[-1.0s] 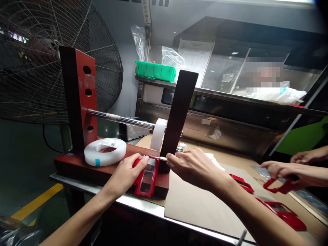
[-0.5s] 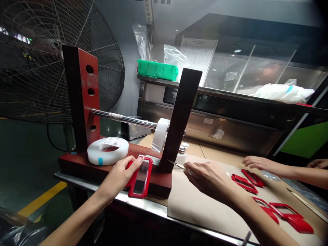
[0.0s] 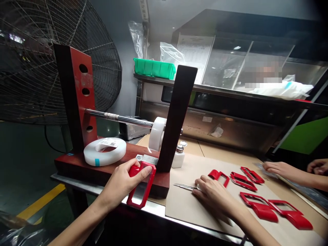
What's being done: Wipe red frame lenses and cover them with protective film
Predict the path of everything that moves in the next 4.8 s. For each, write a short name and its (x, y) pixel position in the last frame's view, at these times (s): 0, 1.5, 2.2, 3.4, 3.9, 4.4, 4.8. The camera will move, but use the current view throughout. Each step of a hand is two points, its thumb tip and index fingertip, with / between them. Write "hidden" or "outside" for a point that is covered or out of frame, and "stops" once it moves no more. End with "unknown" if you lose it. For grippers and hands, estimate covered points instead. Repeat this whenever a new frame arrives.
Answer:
red frame with clear lens: (141, 184) (149, 188) (139, 173) (150, 175) stops
slim metal utility knife: (190, 187) (197, 188) stops
white wiping cloth: (198, 187) (164, 224) (171, 194) (169, 205) stops
left hand: (152, 167)/(137, 176) (138, 176)/(140, 165) (133, 161)/(132, 160) (148, 162)/(143, 162) (152, 167)/(141, 162) stops
right hand: (195, 189)/(199, 190) (155, 212)/(155, 215) (159, 167)/(159, 172) (153, 196)/(156, 208) stops

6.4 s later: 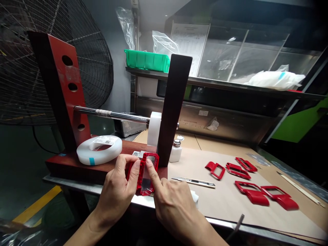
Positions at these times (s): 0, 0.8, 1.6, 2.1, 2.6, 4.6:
red frame with clear lens: (146, 174) (142, 174) (141, 174) (140, 175) (139, 176) outside
slim metal utility knife: (194, 182) (194, 182) (192, 170) (163, 156) (159, 157) (200, 184)
white wiping cloth: (194, 197) (188, 216) (203, 176) (176, 165) hidden outside
left hand: (140, 162)/(137, 163) (132, 156)/(135, 157) (149, 157)/(135, 166) (146, 158)/(135, 166) (145, 158)/(133, 168) (148, 224)/(159, 238)
right hand: (162, 191)/(149, 161) (172, 174)/(163, 162) (195, 175)/(193, 173) (175, 158)/(167, 155) (175, 161)/(165, 156) outside

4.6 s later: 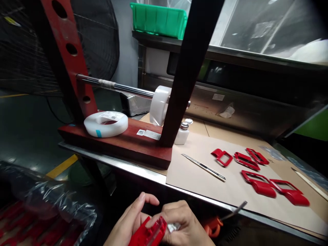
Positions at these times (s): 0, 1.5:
white wiping cloth: (173, 228) (129, 236)
right hand: (151, 245)/(144, 234) (110, 244)/(118, 240)

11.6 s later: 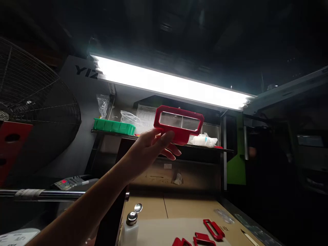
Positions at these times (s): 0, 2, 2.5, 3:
red frame with clear lens: (178, 124) (205, 113) (197, 119) (146, 239)
left hand: (177, 133)/(184, 141) (204, 122)/(208, 133) (195, 130)/(199, 142) outside

